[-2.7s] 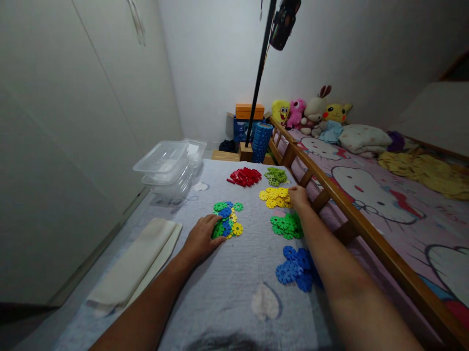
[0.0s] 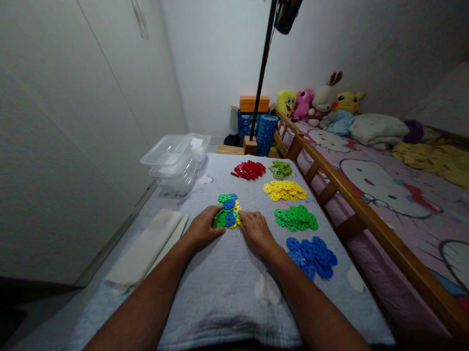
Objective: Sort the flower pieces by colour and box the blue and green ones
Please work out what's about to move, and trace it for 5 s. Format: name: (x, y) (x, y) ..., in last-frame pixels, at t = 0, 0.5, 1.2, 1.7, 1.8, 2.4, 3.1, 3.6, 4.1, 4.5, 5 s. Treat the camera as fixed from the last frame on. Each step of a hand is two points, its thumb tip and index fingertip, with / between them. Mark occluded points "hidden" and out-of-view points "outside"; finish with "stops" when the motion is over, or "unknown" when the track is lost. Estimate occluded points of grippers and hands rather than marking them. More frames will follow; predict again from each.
yellow flower piece: (239, 220) (259, 212) (297, 191) (295, 191) hidden hidden hidden hidden hidden hidden hidden
blue flower piece: (229, 204) (229, 204) (229, 204) (229, 204) (229, 204) (228, 203) (231, 206) (285, 211) (304, 248) (304, 251) hidden
left hand: (222, 229)/(224, 208) (225, 227)/(224, 210) (224, 227)/(223, 213) (225, 224)/(223, 209) (225, 224)/(223, 209) (225, 226)/(224, 212) (229, 227)/(227, 207) (228, 221)/(223, 208) (232, 230)/(224, 205) stops
right hand: (242, 227)/(237, 216) (262, 213)/(262, 214) (296, 186)/(297, 185) (292, 185)/(291, 184) (287, 185)/(285, 184) (229, 206)/(230, 200) (232, 206)/(233, 199) (284, 209)/(283, 206) (303, 244)/(303, 243) (304, 250)/(302, 250) (255, 231)/(254, 224)

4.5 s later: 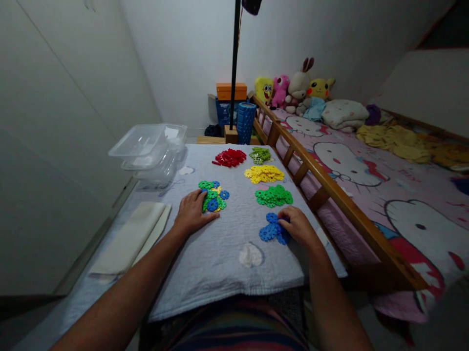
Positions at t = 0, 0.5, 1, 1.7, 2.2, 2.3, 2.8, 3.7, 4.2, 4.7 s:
green flower piece: hidden hidden hidden (223, 198) (225, 197) (225, 196) (225, 197) (226, 200) (264, 191) (285, 191)
right hand: (280, 220)/(279, 220) (237, 210)/(236, 205) (206, 191)/(203, 184) (228, 205)/(223, 194) (223, 199)/(223, 202) (223, 199)/(223, 199) (218, 199)/(217, 186) (229, 204)/(225, 198) (264, 188)/(262, 187) (287, 191)/(287, 189)

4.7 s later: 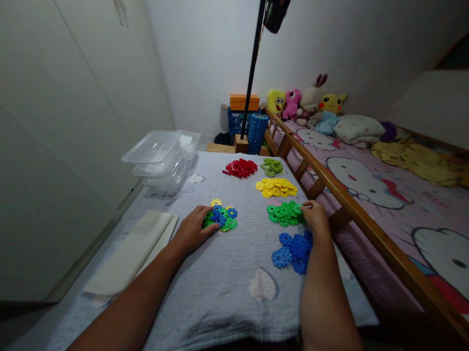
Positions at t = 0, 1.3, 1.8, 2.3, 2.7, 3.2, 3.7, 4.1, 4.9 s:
green flower piece: hidden hidden (228, 220) (270, 203) (289, 207) (288, 207) hidden hidden hidden
blue flower piece: (232, 214) (232, 214) (232, 214) (232, 214) (232, 214) (232, 214) (236, 214) (238, 214) (272, 200)
right hand: (302, 208)/(301, 207) (229, 223)/(220, 211) (226, 222)/(224, 221) (274, 201)/(269, 201) (292, 207)/(289, 208) (291, 205)/(288, 205) (238, 221)/(228, 212) (241, 216)/(236, 214) (276, 198)/(275, 197)

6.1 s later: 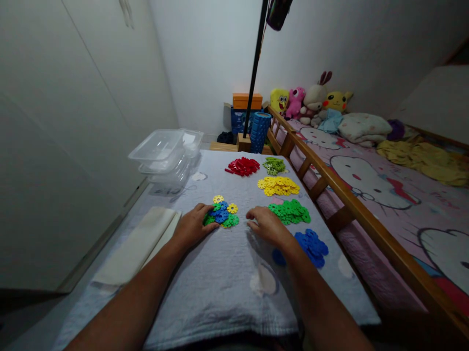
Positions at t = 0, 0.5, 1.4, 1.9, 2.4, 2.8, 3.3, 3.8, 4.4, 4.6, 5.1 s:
green flower piece: (233, 220) (231, 220) (259, 206) (296, 204) (295, 205) hidden hidden hidden hidden hidden hidden
blue flower piece: hidden hidden (227, 216) (227, 216) (227, 216) (227, 216) (227, 217) (227, 217) (280, 223) (280, 234) hidden
right hand: (249, 223)/(246, 220) (230, 224)/(230, 216) (264, 207)/(261, 204) (298, 205)/(298, 205) (293, 202)/(293, 202) (228, 225)/(222, 214) (230, 224)/(228, 217) (230, 221)/(227, 219) (283, 220)/(280, 220) (284, 229)/(282, 231) (268, 228)/(265, 224)

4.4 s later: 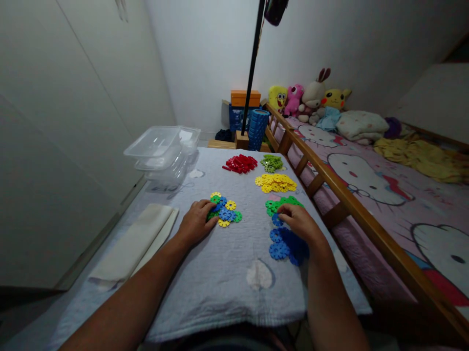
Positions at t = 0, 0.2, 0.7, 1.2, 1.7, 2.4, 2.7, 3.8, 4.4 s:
blue flower piece: (277, 219) (277, 230) hidden hidden hidden hidden hidden hidden hidden
blue flower piece: (228, 215) (228, 215) (228, 215) (227, 214) (237, 213) (238, 215) (256, 217) hidden hidden
green flower piece: (237, 216) (237, 216) (237, 216) (237, 216) (237, 216) (237, 216) (237, 216) (234, 217) (276, 205)
right hand: (279, 216)/(277, 216) (280, 225)/(278, 227) (264, 223)/(262, 220) (229, 221)/(231, 213) (236, 217)/(235, 207) (238, 220)/(237, 211) (256, 223)/(255, 213) (236, 222)/(236, 213) (277, 207)/(275, 200)

